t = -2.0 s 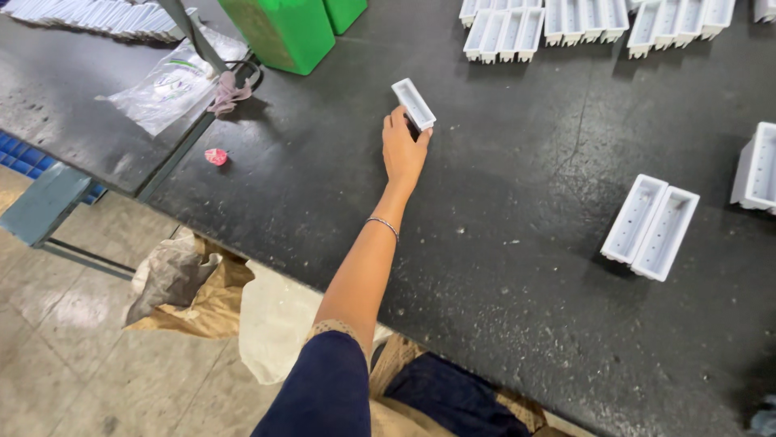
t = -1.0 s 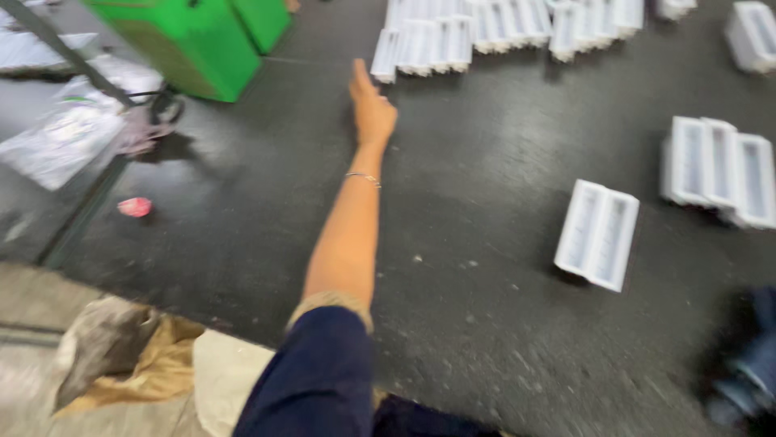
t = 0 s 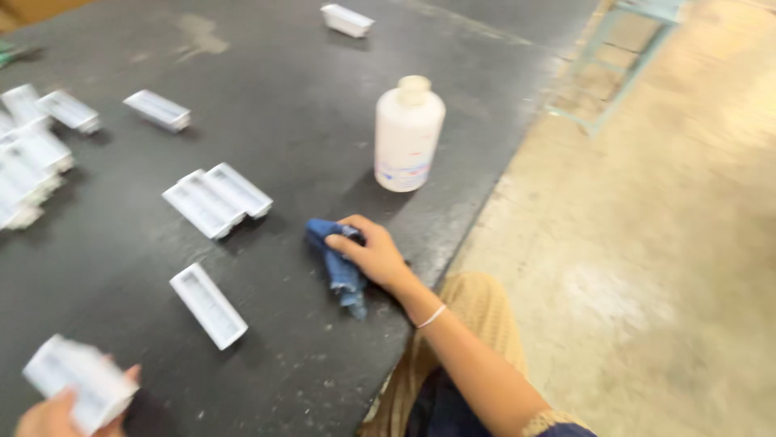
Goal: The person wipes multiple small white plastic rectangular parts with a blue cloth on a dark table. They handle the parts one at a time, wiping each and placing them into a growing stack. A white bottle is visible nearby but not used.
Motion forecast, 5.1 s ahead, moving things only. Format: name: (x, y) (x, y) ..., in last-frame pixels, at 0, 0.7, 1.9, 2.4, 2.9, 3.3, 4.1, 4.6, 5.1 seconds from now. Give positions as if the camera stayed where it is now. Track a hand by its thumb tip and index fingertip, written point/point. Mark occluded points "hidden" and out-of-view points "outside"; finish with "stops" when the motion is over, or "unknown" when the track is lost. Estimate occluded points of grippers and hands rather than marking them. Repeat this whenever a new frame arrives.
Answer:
white rectangular plastic part: (80, 381) (76, 390) (147, 358) (144, 360) (170, 338) (189, 339) (170, 337) (149, 335) (222, 333)
blue denim cloth: (338, 259) (302, 301) (155, 318) (182, 330) (187, 282) (149, 297) (143, 342) (151, 336) (151, 297)
left hand: (77, 376)/(62, 365) (15, 381)/(53, 340) outside/(97, 324) outside/(105, 318) (55, 339)/(116, 317) (101, 323)/(137, 306) (77, 336)/(108, 316) (45, 346)/(86, 325) (135, 313)/(147, 294)
right hand: (332, 239)/(335, 229) (306, 274)/(298, 266) (148, 282)/(139, 259) (150, 309)/(140, 315) (164, 264)/(188, 260) (142, 307)/(123, 278) (146, 355)/(128, 338) (136, 358)/(133, 339) (154, 316)/(147, 299)

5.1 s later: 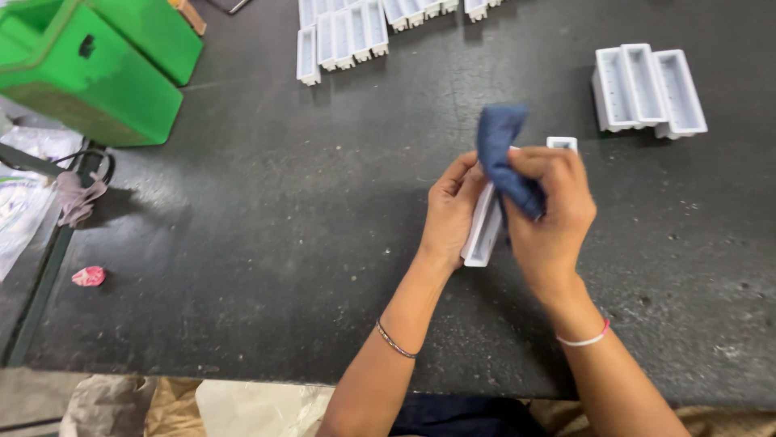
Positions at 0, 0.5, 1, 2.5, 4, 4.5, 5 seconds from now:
white rectangular plastic part: (486, 218) (490, 212) (489, 215) (407, 173) (394, 167) (417, 172) (464, 203)
blue denim cloth: (506, 161) (545, 160) (541, 160) (504, 183) (444, 217) (471, 202) (521, 174)
left hand: (479, 162)/(495, 154) (485, 164)/(501, 156) (494, 172)/(500, 158) (387, 150)/(413, 124) (356, 155)/(385, 160) (405, 144)/(423, 131) (465, 167)/(494, 149)
right hand: (500, 181)/(513, 165) (543, 157)/(568, 157) (528, 164)/(550, 162) (496, 180)/(513, 171) (439, 222)/(449, 207) (463, 199)/(474, 190) (504, 188)/(519, 177)

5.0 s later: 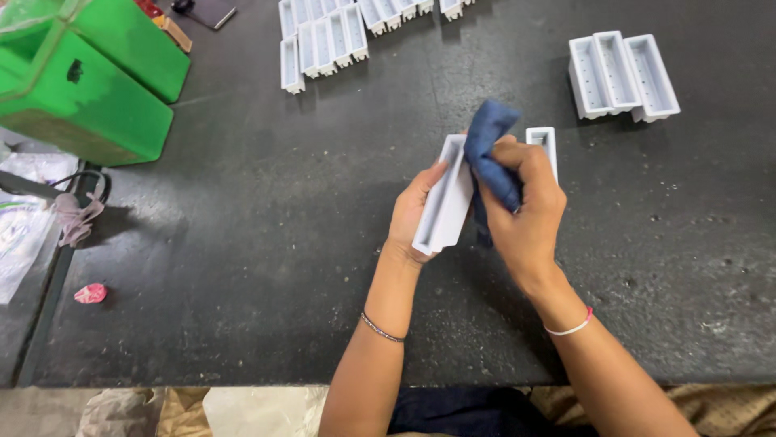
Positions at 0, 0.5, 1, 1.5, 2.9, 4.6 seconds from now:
white rectangular plastic part: (445, 194) (360, 174) (372, 169) (398, 196) (327, 94) (295, 73)
white rectangular plastic part: (542, 152) (542, 152) (542, 152) (542, 152) (542, 152) (448, 173)
blue denim cloth: (492, 161) (427, 221) (469, 172) (448, 142) (566, 123) hidden
left hand: (442, 159)/(471, 140) (349, 146)/(376, 110) (370, 142)/(395, 131) (416, 140)/(440, 120) (353, 122)/(346, 101) (466, 159)/(453, 161)
right hand: (478, 176)/(491, 164) (430, 232)/(432, 214) (465, 166)/(480, 160) (451, 167)/(453, 150) (571, 112)/(598, 111) unknown

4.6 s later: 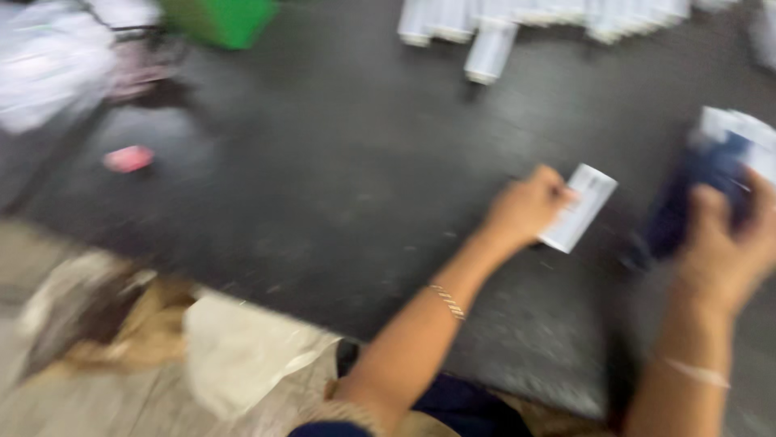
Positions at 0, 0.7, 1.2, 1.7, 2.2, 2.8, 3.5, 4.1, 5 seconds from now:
white rectangular plastic part: (578, 208) (573, 202) (572, 200) (574, 203) (574, 207) (586, 225) (572, 233) stops
blue denim cloth: hidden (587, 226) (583, 236) (594, 224) (604, 207) (675, 344) (636, 270) (633, 272) (619, 209)
left hand: (573, 196)/(553, 191) (567, 192)/(573, 167) (568, 191)/(573, 164) (568, 193)/(574, 166) (570, 197)/(576, 170) (567, 240)/(580, 211) (590, 266)/(595, 230) (584, 269)/(595, 232) (579, 205)/(584, 188)

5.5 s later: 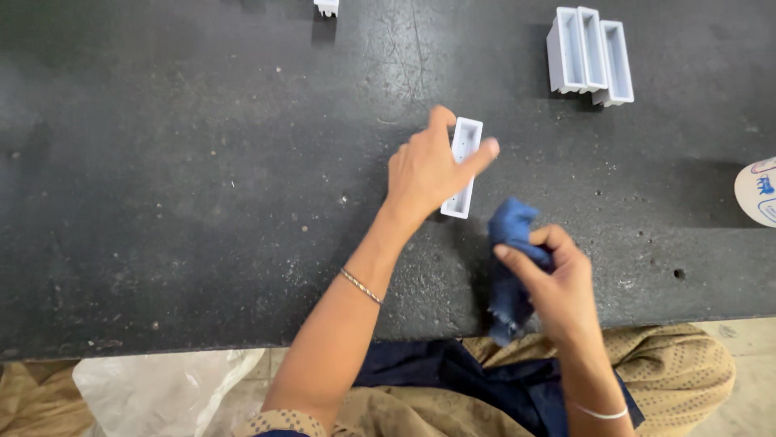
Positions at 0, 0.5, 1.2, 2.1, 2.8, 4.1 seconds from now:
white rectangular plastic part: (462, 168) (470, 154) (470, 154) (459, 164) (472, 163) outside
blue denim cloth: (513, 261) (524, 165) (513, 154) (597, 225) (606, 222) (592, 212)
left hand: (478, 151)/(450, 124) (478, 172)/(481, 139) (480, 170)/(487, 141) (423, 125)/(419, 125) (443, 161)/(438, 155) (403, 7)/outside
right hand: (502, 248)/(518, 250) (517, 154)/(532, 152) (506, 141)/(525, 136) (608, 203)/(614, 203) (620, 214)/(632, 220) (602, 205)/(605, 206)

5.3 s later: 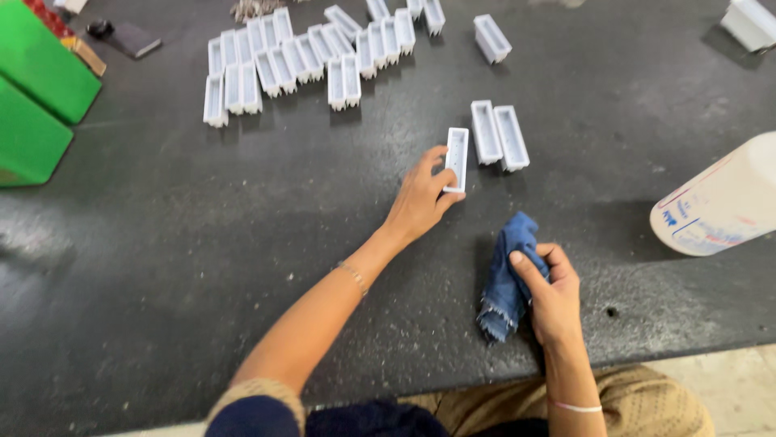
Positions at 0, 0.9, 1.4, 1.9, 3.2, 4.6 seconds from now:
white rectangular plastic part: (456, 160) (456, 241) (453, 246) (424, 244) (432, 257) (419, 267)
blue denim cloth: (510, 274) (446, 279) (452, 258) (503, 248) (432, 293) (444, 246)
left hand: (462, 197)/(450, 187) (427, 284)/(417, 272) (428, 289)/(414, 278) (380, 258)/(378, 229) (403, 240)/(386, 210) (402, 279)/(411, 240)
right hand: (517, 257)/(522, 254) (439, 272)/(455, 271) (447, 254)/(463, 258) (493, 238)/(507, 236) (426, 290)/(438, 280) (434, 244)/(445, 238)

